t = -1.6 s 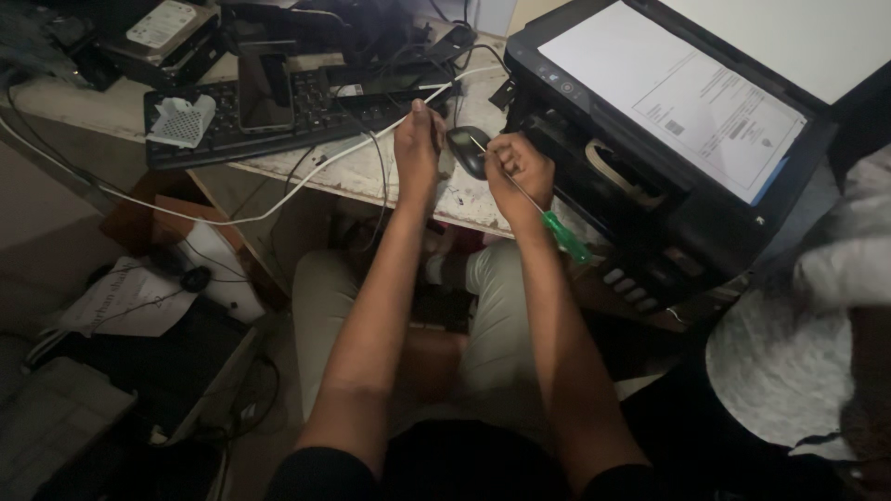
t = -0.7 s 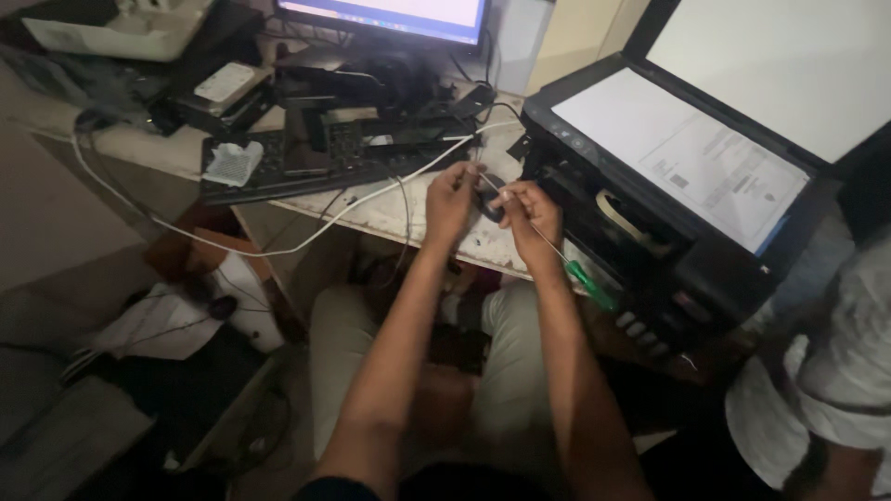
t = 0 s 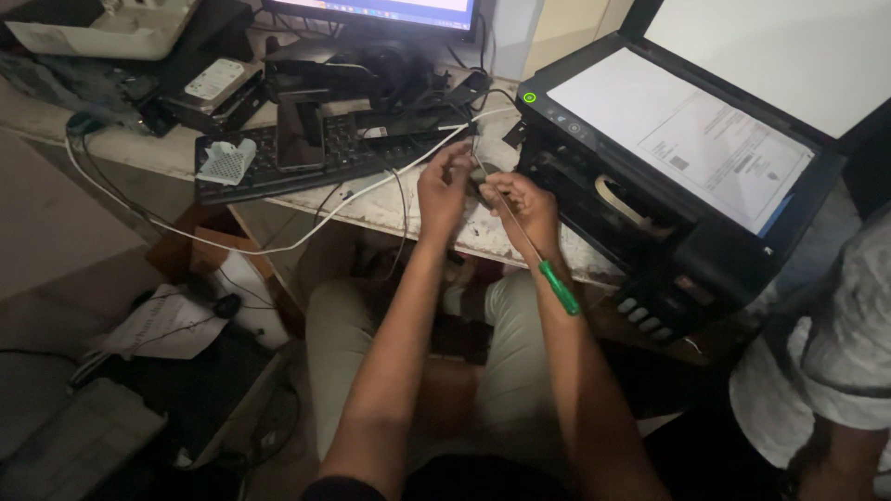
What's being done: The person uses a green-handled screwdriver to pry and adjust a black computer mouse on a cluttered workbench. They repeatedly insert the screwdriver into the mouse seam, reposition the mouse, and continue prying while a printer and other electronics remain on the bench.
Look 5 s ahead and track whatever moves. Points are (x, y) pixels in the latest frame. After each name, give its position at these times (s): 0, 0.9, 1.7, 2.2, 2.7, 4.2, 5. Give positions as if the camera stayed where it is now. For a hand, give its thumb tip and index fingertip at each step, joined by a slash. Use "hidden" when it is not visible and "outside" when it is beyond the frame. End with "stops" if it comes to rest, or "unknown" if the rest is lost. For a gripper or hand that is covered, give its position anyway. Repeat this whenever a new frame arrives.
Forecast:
green-handled screwdriver: (530, 242) (539, 247) (529, 246) (503, 256) (467, 120) (429, 193) (446, 165)
left hand: (465, 158)/(469, 146) (514, 332)/(507, 310) (434, 242)/(432, 232) (442, 143)/(433, 127) (420, 138)/(420, 137) (428, 142)/(428, 114) (438, 153)/(442, 106)
right hand: (486, 191)/(489, 179) (506, 177)/(494, 172) (501, 190)/(488, 164) (486, 194)/(478, 165) (486, 187)/(501, 203) (473, 204)/(490, 198) (480, 200)/(488, 195)

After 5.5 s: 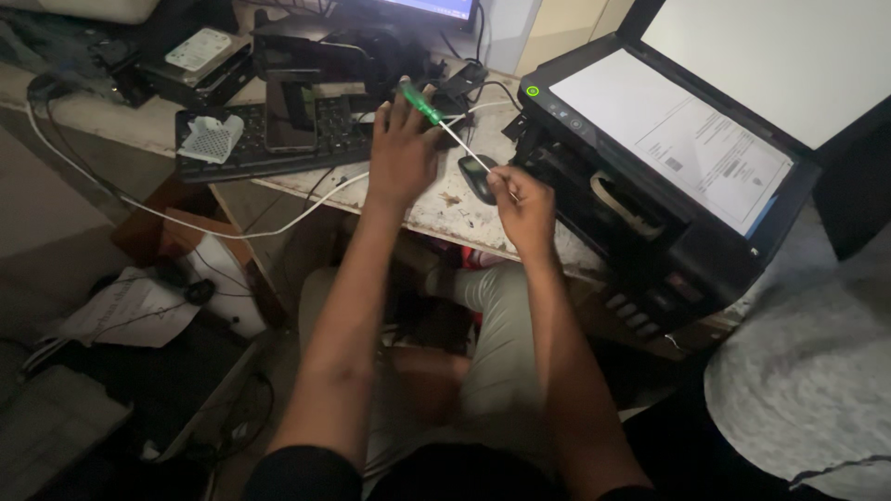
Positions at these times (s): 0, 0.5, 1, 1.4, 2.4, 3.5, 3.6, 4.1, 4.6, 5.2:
green-handled screwdriver: (454, 136) (454, 144) (473, 135) (467, 139) (442, 153) (424, 195) (422, 195) (413, 222) (413, 232) (441, 164)
left hand: (430, 143)/(439, 125) (434, 148)/(433, 136) (435, 152)/(431, 135) (431, 149)/(438, 121) (422, 145)/(420, 120) (420, 145)/(418, 115) (421, 145)/(418, 116) (422, 144)/(419, 119) (420, 146)/(419, 119) (418, 149)/(418, 128)
right hand: (488, 178)/(489, 175) (499, 175)/(499, 172) (504, 171)/(505, 168) (505, 170)/(507, 168) (486, 184)/(494, 181) (471, 206)/(480, 196) (469, 208)/(479, 198) (454, 230)/(466, 217) (452, 233)/(467, 225) (478, 193)/(488, 192)

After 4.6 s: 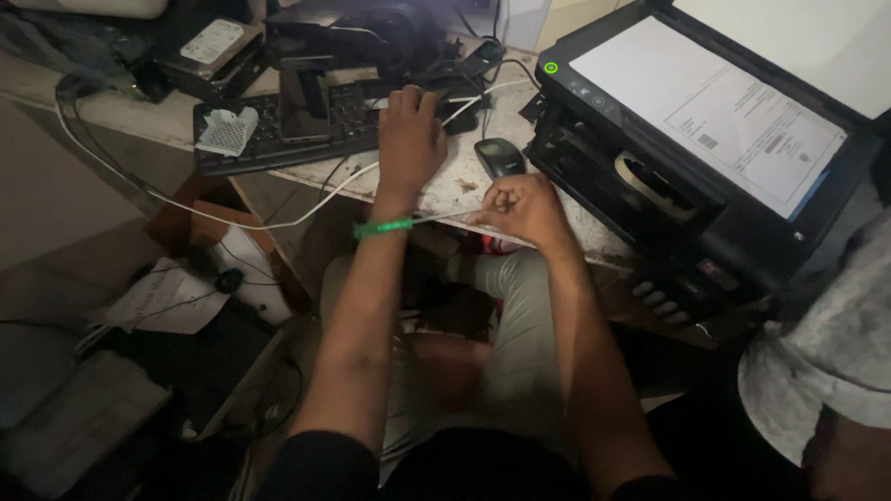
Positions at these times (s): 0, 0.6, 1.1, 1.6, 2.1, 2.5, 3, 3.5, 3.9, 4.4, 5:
green-handled screwdriver: (430, 218) (458, 148) (450, 169) (438, 210) (435, 212) (452, 142) (468, 138) (445, 211) (440, 185) (460, 163) (446, 239)
right hand: (470, 219)/(486, 210) (497, 177)/(507, 175) (496, 182)/(507, 179) (488, 189)/(497, 185) (482, 194)/(493, 190) (488, 187)/(497, 183) (501, 166)/(503, 166) (483, 193)/(491, 186) (484, 191)/(492, 186) (506, 172)/(518, 171) (480, 192)/(491, 189)

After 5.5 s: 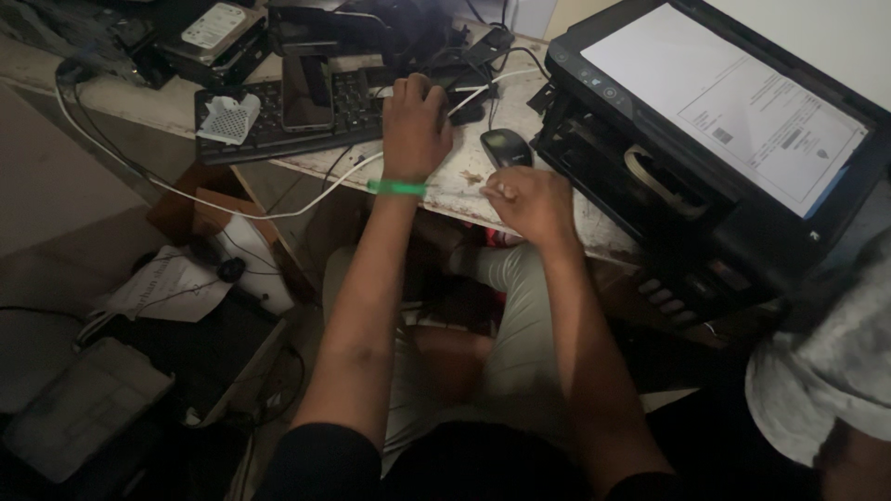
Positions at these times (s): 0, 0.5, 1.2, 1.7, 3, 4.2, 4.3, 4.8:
green-handled screwdriver: (441, 192) (457, 165) (463, 203) (451, 212) (470, 183) (471, 168) (483, 156) (593, 138)
right hand: (483, 188)/(492, 182) (491, 177)/(502, 176) (491, 179)/(499, 173) (478, 210)/(487, 192) (490, 179)/(501, 172) (492, 176)/(503, 172) (499, 169)/(510, 168) (575, 158)/(564, 165)

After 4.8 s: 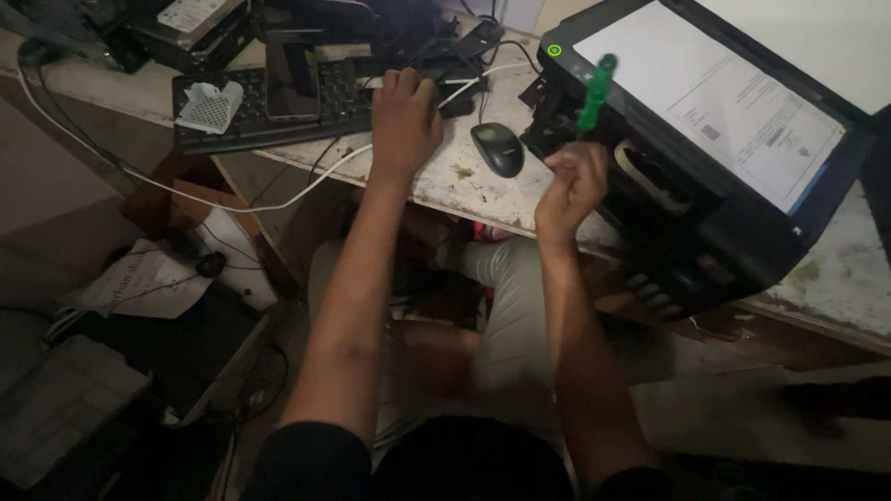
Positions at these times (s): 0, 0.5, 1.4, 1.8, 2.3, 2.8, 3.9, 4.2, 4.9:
green-handled screwdriver: (583, 132) (602, 153) (507, 184) (509, 186) (516, 186) (524, 187) (521, 201) (519, 198) (513, 202)
left hand: (432, 113)/(430, 97) (432, 112)/(430, 97) (428, 109)/(433, 95) (445, 113)/(446, 108) (444, 114)/(449, 103) (445, 113)/(451, 106) (446, 120)/(458, 114) (442, 119)/(454, 109) (448, 120)/(450, 108)
right hand: (565, 152)/(554, 159) (570, 149)/(550, 156) (486, 170)/(487, 173) (487, 170)/(489, 171) (495, 170)/(492, 165) (501, 159)/(500, 168) (492, 172)/(496, 183) (493, 171)/(499, 183) (486, 175)/(495, 182)

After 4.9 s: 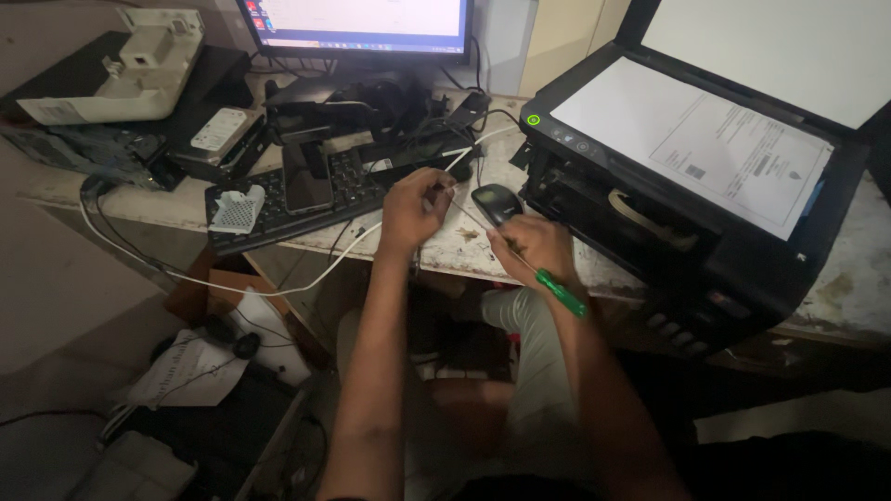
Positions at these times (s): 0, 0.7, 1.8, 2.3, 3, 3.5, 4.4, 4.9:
green-handled screwdriver: (521, 257) (519, 260) (527, 237) (533, 221) (507, 216) (501, 228) (537, 221) (545, 220)
left hand: (449, 191)/(449, 180) (450, 192)/(451, 187) (443, 190)/(445, 187) (449, 198)/(453, 190) (443, 199)/(440, 194) (457, 200)/(446, 192) (450, 185)/(441, 206) (455, 189)/(445, 203)
right hand: (492, 236)/(502, 241) (488, 237)/(499, 242) (499, 221)/(505, 226) (509, 216)/(509, 213) (492, 216)/(489, 205) (482, 223)/(480, 206) (516, 217)/(506, 217) (519, 216)/(510, 219)

